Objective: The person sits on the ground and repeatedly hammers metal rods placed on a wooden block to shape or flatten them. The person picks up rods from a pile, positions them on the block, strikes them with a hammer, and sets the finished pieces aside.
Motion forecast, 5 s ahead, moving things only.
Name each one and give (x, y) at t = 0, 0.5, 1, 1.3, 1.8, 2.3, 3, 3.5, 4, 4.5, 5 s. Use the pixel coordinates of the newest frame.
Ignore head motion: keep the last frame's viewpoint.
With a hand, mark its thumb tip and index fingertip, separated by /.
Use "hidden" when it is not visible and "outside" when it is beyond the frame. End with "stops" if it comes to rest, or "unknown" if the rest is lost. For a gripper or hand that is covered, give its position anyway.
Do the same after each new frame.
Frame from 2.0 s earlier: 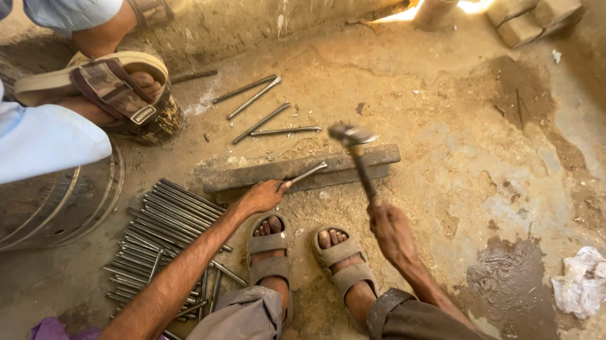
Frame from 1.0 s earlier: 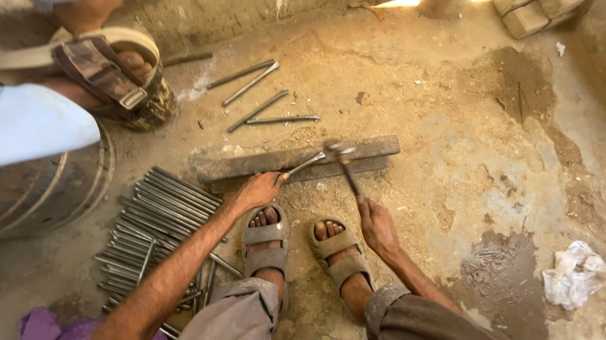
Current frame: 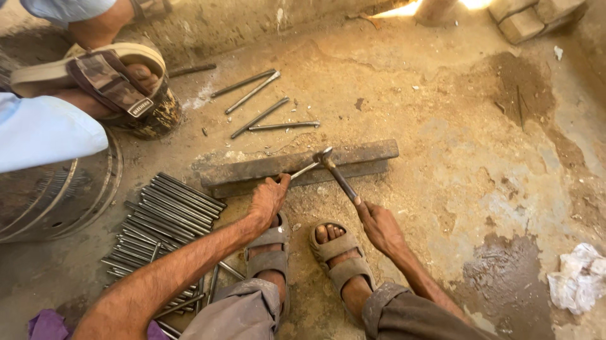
hammer with dark handle: (338, 177) (347, 172) (353, 177) (361, 174) (368, 178) (367, 178) (368, 180) (367, 181) (366, 182) (359, 185) (418, 146)
steel rod: (301, 172) (308, 168) (307, 169) (302, 166) (270, 117) (246, 98) stops
steel rod: hidden hidden hidden hidden hidden hidden (198, 196) (309, 165) (287, 167) (303, 172) (304, 172)
left hand: (273, 186)/(278, 174) (275, 187)/(279, 175) (277, 188)/(280, 176) (274, 186)/(278, 169) (259, 131)/(242, 102) (186, 220)/(188, 196) (193, 203)/(199, 194) (300, 177)/(290, 162) (276, 188)/(265, 177) (277, 188)/(273, 191) (281, 186)/(276, 187)
right hand: (358, 200)/(362, 223) (362, 200)/(363, 218) (366, 206)/(365, 223) (375, 202)/(369, 219) (376, 201)/(374, 225) (375, 202)/(372, 226) (377, 202)/(374, 224) (375, 204)/(371, 226) (374, 205)/(368, 228) (371, 212)/(367, 232) (411, 198)/(393, 212)

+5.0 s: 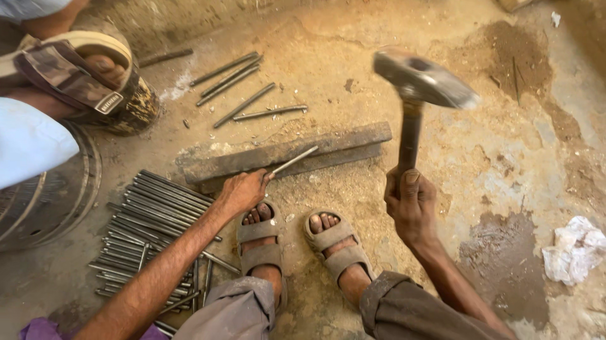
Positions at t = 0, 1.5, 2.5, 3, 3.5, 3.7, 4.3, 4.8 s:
hammer with dark handle: (411, 127) (398, 121) (336, 165) (384, 153) (345, 153) (339, 141) (333, 159) (330, 160)
steel rod: (294, 161) (291, 160) (289, 156) (289, 156) (290, 156) (291, 157) (288, 161) (281, 172)
left hand: (270, 177)/(265, 177) (268, 177)/(257, 183) (256, 172)/(256, 169) (257, 173)/(257, 172) (256, 170)/(256, 169) (261, 175)/(262, 168) (266, 182)/(261, 180) (262, 190)/(258, 183)
right hand: (405, 184)/(388, 199) (376, 176)/(367, 195) (349, 188)/(353, 212) (372, 179)/(358, 191) (358, 179)/(352, 196) (356, 174)/(358, 196) (348, 182)/(353, 204) (344, 182)/(349, 205)

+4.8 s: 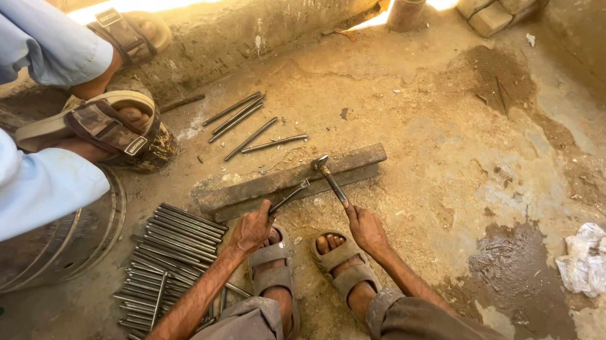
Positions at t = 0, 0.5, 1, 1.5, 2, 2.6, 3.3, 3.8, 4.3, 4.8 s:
hammer with dark handle: (332, 183) (331, 185) (342, 181) (335, 182) (338, 184) (356, 166) (333, 185) (357, 179) (329, 180) (318, 179)
steel rod: (288, 197) (287, 200) (302, 188) (301, 183) (303, 181) (295, 180) (295, 181) (290, 184) stops
left hand: (272, 215)/(267, 209) (277, 215)/(272, 213) (288, 201)/(298, 214) (285, 194)/(284, 202) (286, 196)/(284, 199) (272, 200)/(271, 197) (271, 197)/(269, 192) (286, 203)/(283, 214) (276, 200)/(273, 212) (277, 199)/(273, 214)
right hand: (347, 203)/(354, 225) (346, 206)/(350, 225) (357, 200)/(362, 224) (354, 202)/(360, 225) (357, 207)/(360, 227) (373, 195)/(374, 218) (350, 206)/(358, 230) (373, 202)/(376, 227) (347, 202)/(343, 213) (336, 199)/(347, 220)

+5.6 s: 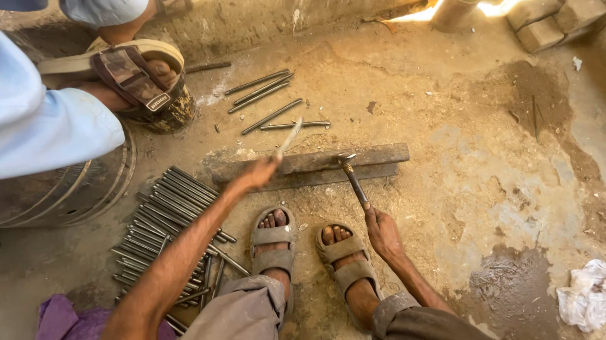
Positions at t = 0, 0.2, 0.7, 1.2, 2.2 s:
steel rod: (289, 139) (267, 105) (229, 77) stops
steel rod: hidden hidden hidden (195, 190) (287, 171)
left hand: (280, 160)/(280, 166) (265, 120)/(241, 100) (183, 220)/(191, 199) (184, 206)/(194, 197) (266, 193)/(262, 184)

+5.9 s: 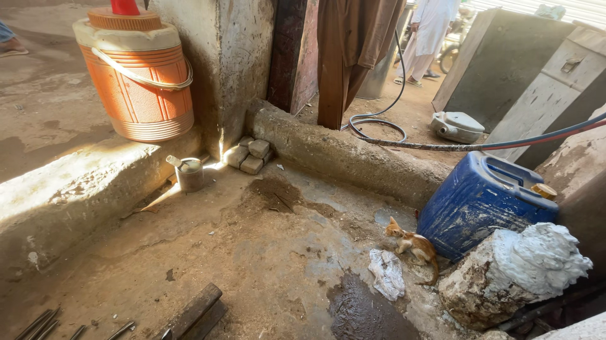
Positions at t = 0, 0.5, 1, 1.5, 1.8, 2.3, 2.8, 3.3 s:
hammer with dark handle: hidden outside outside (158, 322) (183, 316) (177, 273) (186, 272) (177, 315)

